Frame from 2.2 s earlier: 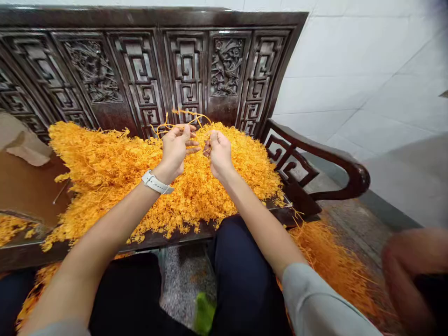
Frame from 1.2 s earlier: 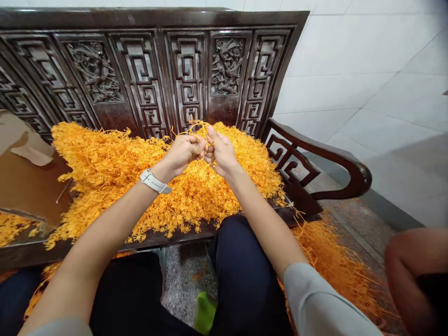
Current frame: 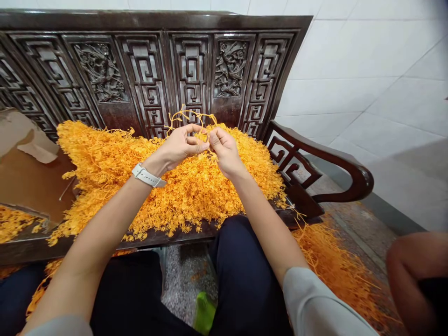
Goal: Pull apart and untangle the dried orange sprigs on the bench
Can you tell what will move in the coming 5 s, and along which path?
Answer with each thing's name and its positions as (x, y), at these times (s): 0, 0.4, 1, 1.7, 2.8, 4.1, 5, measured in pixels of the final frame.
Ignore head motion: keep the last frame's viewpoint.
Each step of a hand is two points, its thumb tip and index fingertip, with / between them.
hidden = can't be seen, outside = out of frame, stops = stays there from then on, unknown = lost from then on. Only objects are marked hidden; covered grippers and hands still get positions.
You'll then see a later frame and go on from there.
long curved orange sprig: (193, 125) (181, 111) (190, 122) (187, 128) (171, 115) outside hidden
left hand: (210, 152)/(205, 136) (203, 124)/(190, 125) (224, 138)/(208, 142) (217, 143)/(211, 152) unknown
right hand: (213, 124)/(215, 141) (231, 117)/(228, 135) unknown

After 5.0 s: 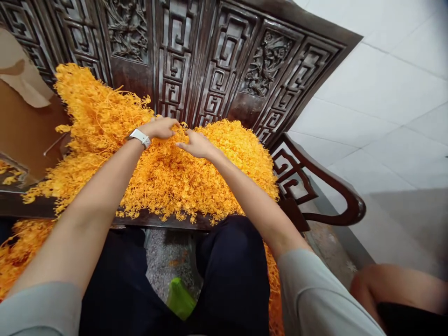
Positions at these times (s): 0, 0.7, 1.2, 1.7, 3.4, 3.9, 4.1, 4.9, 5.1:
orange sprig with flower tufts: (178, 133) (177, 129) (180, 129) (179, 130) (235, 130) (237, 127) (246, 133) (235, 125) (216, 118)
left hand: (174, 136)/(180, 127) (171, 143)/(175, 121) (181, 135)/(174, 132) (172, 143)/(168, 125) (231, 128)/(234, 116) (250, 104)/(238, 117) (248, 125)/(232, 135) (231, 114)/(206, 117) (233, 104)/(207, 101)
right hand: (177, 144)/(184, 141) (182, 135)/(186, 135) (180, 140)/(186, 135) (188, 127)/(196, 125) (263, 120)/(250, 135) (241, 133)/(250, 134) (245, 138)/(254, 134) (219, 141)/(221, 142) (212, 147)/(213, 146)

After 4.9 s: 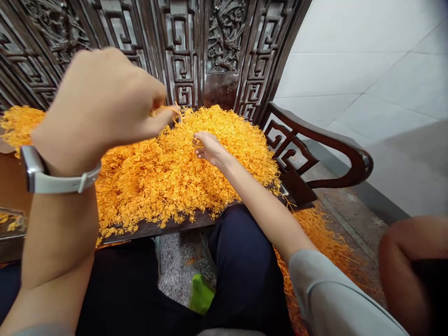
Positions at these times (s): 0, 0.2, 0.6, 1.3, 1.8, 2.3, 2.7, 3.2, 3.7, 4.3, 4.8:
orange sprig with flower tufts: (178, 119) (170, 115) (162, 104) (166, 123) (195, 132) (137, 95) (140, 87) (199, 131) (137, 118) (174, 135) (175, 145)
left hand: (169, 110)/(141, 121) (164, 98)/(128, 105) (167, 77)/(143, 94) (117, 134)/(117, 136) (153, 106)/(171, 103) (146, 81)/(147, 97) (143, 71)/(156, 97) (195, 142)/(181, 148) (140, 127)/(134, 129) (175, 142)/(155, 143) (179, 151)/(161, 150)
right hand: (191, 136)/(194, 137) (186, 144)/(187, 143) (185, 138)/(181, 133) (199, 108)/(204, 126) (198, 109)/(174, 116) (193, 122)/(180, 126) (179, 127)/(181, 128) (212, 101)/(201, 116) (181, 126)/(188, 139) (197, 122)/(197, 108) (175, 149)/(187, 159)

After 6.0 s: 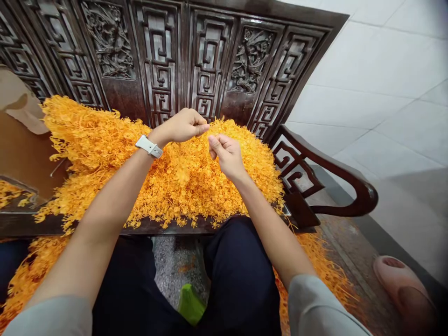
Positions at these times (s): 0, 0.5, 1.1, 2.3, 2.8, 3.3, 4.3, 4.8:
orange sprig with flower tufts: (211, 127) (187, 110) (207, 116) (208, 120) (182, 103) (216, 110) (187, 128) (233, 144)
left hand: (206, 130)/(190, 136) (191, 104)/(192, 119) (211, 109)/(209, 125) (216, 122)/(212, 132) (187, 85)/(185, 101) (223, 97)/(216, 122) (177, 112)/(181, 113) (208, 107)/(205, 118)
right hand: (205, 139)/(209, 156) (225, 123)/(215, 138) (211, 131)/(208, 141) (209, 141)/(206, 148) (245, 116)/(220, 120) (209, 136)/(215, 142) (210, 141)/(215, 147) (236, 127)/(236, 137)

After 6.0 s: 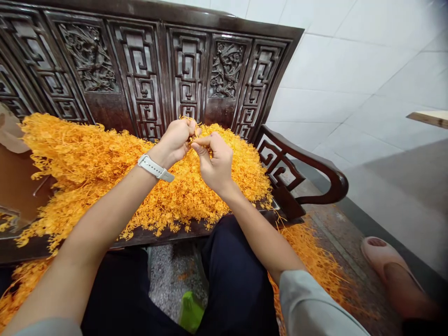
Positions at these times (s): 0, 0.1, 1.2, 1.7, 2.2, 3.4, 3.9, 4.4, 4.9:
orange sprig with flower tufts: (193, 132) (193, 130) (181, 113) (191, 127) (158, 125) (166, 116) (177, 116) (169, 109) (187, 119)
left hand: (196, 133)/(191, 130) (197, 132)/(192, 129) (186, 110)/(181, 113) (192, 126)/(190, 125) (161, 115)/(152, 116) (175, 115)/(170, 116) (187, 130)/(184, 127) (170, 111)/(171, 115) (201, 138)/(194, 132)
right hand: (197, 142)/(196, 148) (194, 147)/(192, 154) (198, 139)/(219, 129) (213, 127)/(206, 130) (123, 268)/(133, 263) (223, 125)/(209, 131) (189, 150)/(192, 154) (214, 133)/(215, 131) (192, 142)/(196, 153)

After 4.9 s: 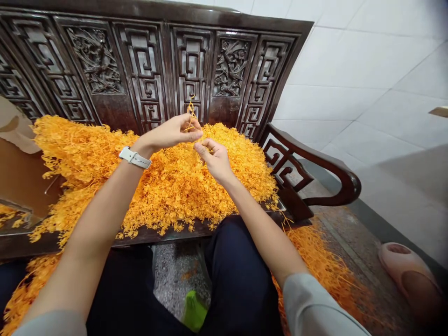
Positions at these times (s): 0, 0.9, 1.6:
orange sprig with flower tufts: (191, 119) (154, 102) (188, 117)
left hand: (205, 138)/(198, 132) (165, 109)/(147, 107) (197, 120)/(185, 118)
right hand: (195, 143)/(200, 153) (172, 167)/(195, 187) (194, 145)/(197, 140)

